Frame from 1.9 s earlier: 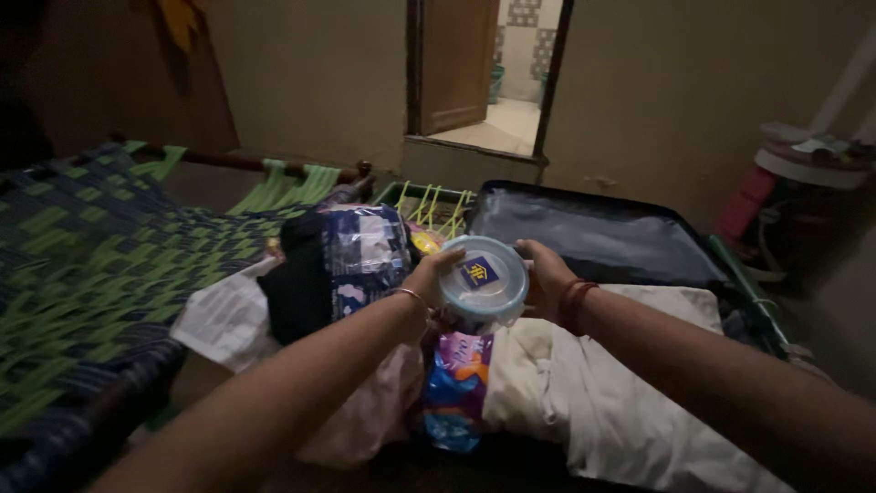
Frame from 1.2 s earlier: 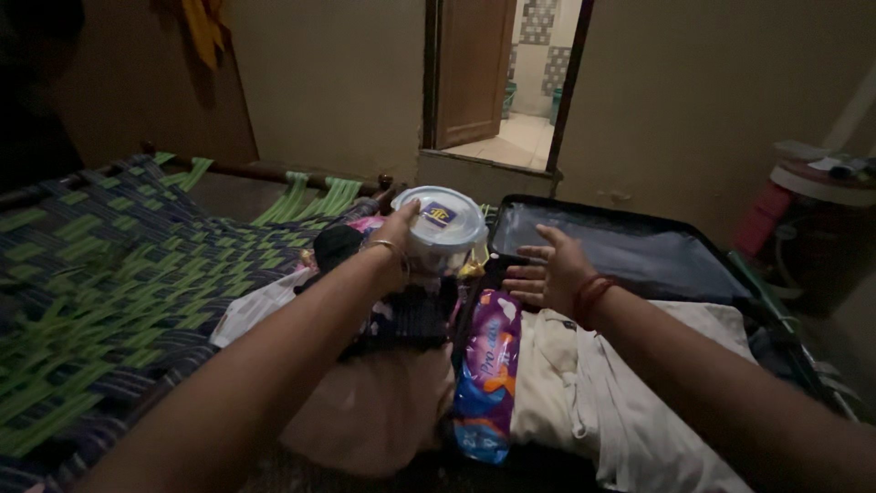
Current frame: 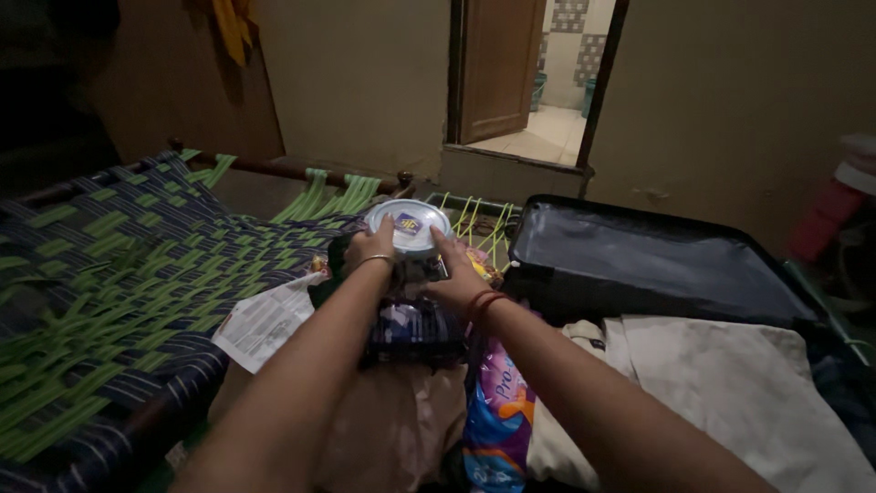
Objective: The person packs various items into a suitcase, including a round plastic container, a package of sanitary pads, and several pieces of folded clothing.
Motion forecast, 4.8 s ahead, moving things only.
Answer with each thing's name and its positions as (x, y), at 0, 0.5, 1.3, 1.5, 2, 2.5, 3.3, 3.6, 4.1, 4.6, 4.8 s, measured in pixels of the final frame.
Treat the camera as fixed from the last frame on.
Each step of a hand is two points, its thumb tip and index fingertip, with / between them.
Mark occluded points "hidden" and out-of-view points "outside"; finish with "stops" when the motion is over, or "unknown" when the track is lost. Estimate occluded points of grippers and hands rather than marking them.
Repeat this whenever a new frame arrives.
purple sanitary pad package: (498, 408) (498, 408) (498, 408) (498, 408) (498, 408) (498, 408) (520, 411) (515, 420) (528, 394) (551, 377) (535, 383)
left hand: (391, 216)/(373, 236) (391, 215)/(343, 226) (501, 243)/(475, 197) (546, 297)/(524, 252) (583, 399)/(549, 346) (602, 417)/(564, 360) (555, 333)/(539, 297) (548, 333)/(536, 301) (555, 330)/(543, 308) (593, 343)/(537, 271) (565, 385)/(522, 332)
right hand: (417, 291)/(435, 226) (441, 284)/(440, 213) (525, 313)/(515, 247) (566, 343)/(551, 272) (612, 423)/(596, 381) (612, 425)/(597, 382) (619, 422)/(601, 380) stops

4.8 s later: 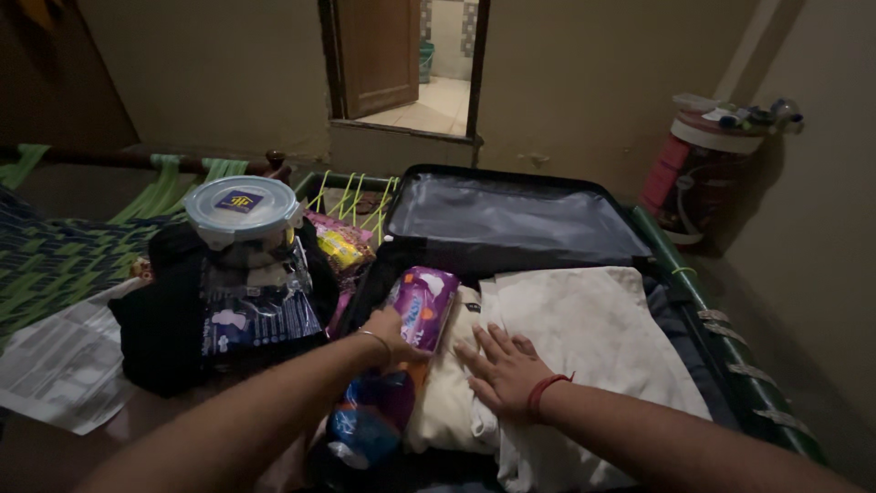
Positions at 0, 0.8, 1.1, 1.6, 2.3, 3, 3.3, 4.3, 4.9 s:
purple sanitary pad package: (397, 363) (406, 347) (377, 302) (201, 254) (136, 330) (114, 335) stops
left hand: (432, 357)/(391, 310) (424, 304)/(399, 300) (382, 259)/(361, 260) (193, 211)/(188, 218) (107, 287)/(94, 312) (182, 250)/(160, 216) (392, 306)/(403, 277) (440, 373)/(397, 361) (439, 372)/(413, 361)

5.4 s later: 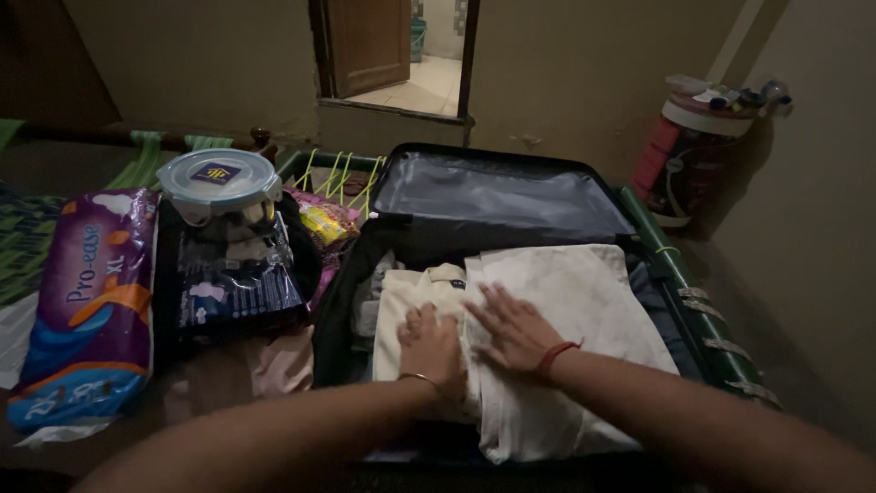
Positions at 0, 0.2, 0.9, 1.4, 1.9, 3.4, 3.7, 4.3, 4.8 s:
large folded white cloth: (564, 340) (564, 340) (567, 345) (575, 346) (589, 333) (575, 340) (586, 332) (566, 277) (446, 272)
left hand: (455, 358)/(447, 317) (502, 355)/(465, 332) (525, 331)/(491, 333) (550, 312)/(534, 321) (568, 315)/(550, 305) (544, 317)/(529, 324) (553, 301)/(542, 309) (576, 238)/(556, 229) (418, 207)/(404, 202)
right hand: (475, 346)/(465, 298) (509, 331)/(528, 279) (534, 327)/(540, 291) (556, 325)/(573, 289) (590, 332)/(583, 302) (558, 328)/(563, 293) (600, 284)/(635, 263) (618, 223)/(572, 239) (528, 197)/(483, 211)

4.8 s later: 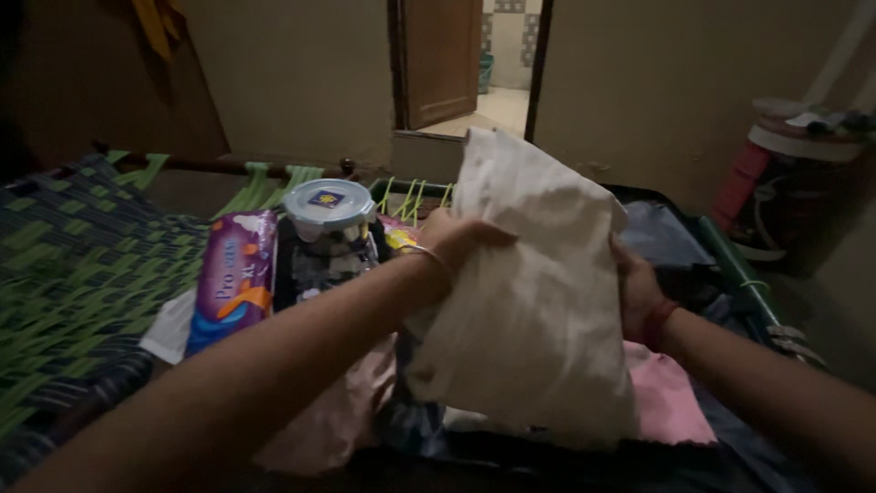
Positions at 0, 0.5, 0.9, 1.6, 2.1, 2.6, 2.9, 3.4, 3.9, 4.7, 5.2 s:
large folded white cloth: (531, 294) (408, 242) (311, 231) (319, 255) (310, 256) (305, 267) stops
left hand: (508, 236)/(493, 231) (353, 194)/(348, 178) (242, 193)/(224, 180) (246, 223)/(182, 201) (340, 227)/(302, 173) (438, 244)/(417, 185) (481, 254)/(462, 195) (551, 280)/(539, 232) (559, 308)/(549, 261) (558, 385)/(542, 331) (554, 380)/(542, 334)
right hand: (609, 230)/(563, 241) (493, 180)/(450, 192) (387, 168)/(381, 163) (367, 239)/(392, 183) (398, 224)/(420, 189) (470, 234)/(495, 210) (496, 242)/(520, 217) (538, 272)/(555, 249) (553, 298)/(574, 276) (560, 378)/(557, 328) (556, 375)/(555, 328)

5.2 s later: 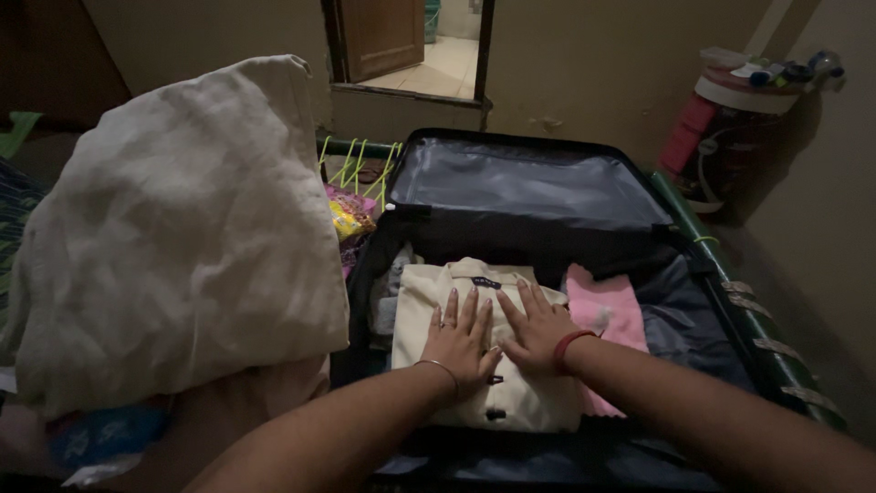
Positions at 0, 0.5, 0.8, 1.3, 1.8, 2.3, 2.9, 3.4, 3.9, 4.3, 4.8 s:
folded cream shirt with dark buttons: (485, 349) (485, 349) (485, 349) (485, 349) (486, 332) (511, 241) (573, 221) (586, 173) (583, 135) (537, 192) (534, 196)
left hand: (499, 350)/(486, 299) (498, 352)/(485, 300) (498, 365)/(484, 316) (480, 403)/(502, 343) (479, 382)/(490, 361) (490, 224)/(486, 211) (572, 248)/(567, 202) (605, 241)/(578, 153) (524, 189)/(554, 137) (499, 210)/(508, 192) (488, 223)/(497, 190)
right hand: (502, 342)/(501, 291) (500, 343)/(501, 291) (502, 345)/(501, 292) (502, 350)/(502, 296) (535, 346)/(525, 292) (593, 262)/(574, 276) (597, 193)/(548, 200) (620, 155)/(579, 155) (622, 127)/(592, 119) (614, 165)/(590, 151) (633, 175)/(588, 173)

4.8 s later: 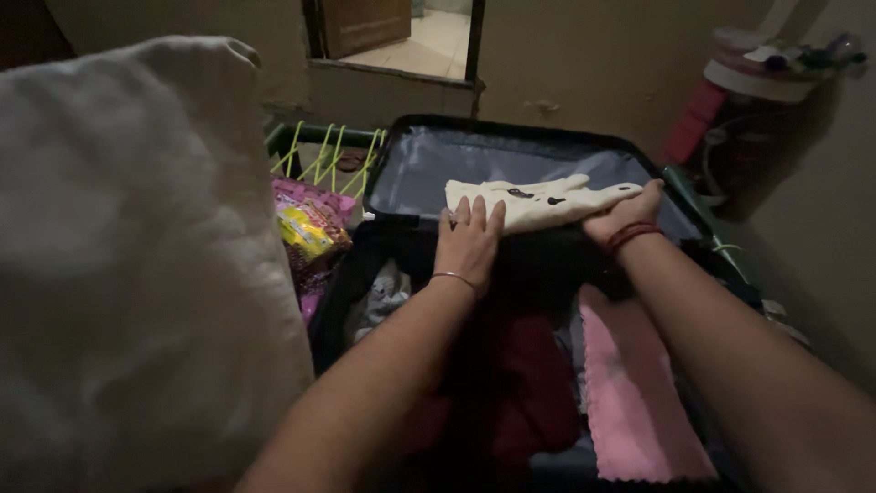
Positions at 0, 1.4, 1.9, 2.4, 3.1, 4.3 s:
large folded white cloth: (137, 281) (135, 344) (125, 354) (80, 345) (77, 348) (80, 381)
left hand: (487, 241)/(499, 201) (252, 231)/(166, 125) (225, 290)/(178, 168) (228, 312)/(214, 223) (223, 327)/(190, 210) (187, 336)/(17, 253)
right hand: (657, 179)/(602, 173) (655, 199)/(616, 240) (623, 211)/(601, 245) (628, 221)/(604, 252) (638, 217)/(615, 251) (634, 217)/(621, 248)

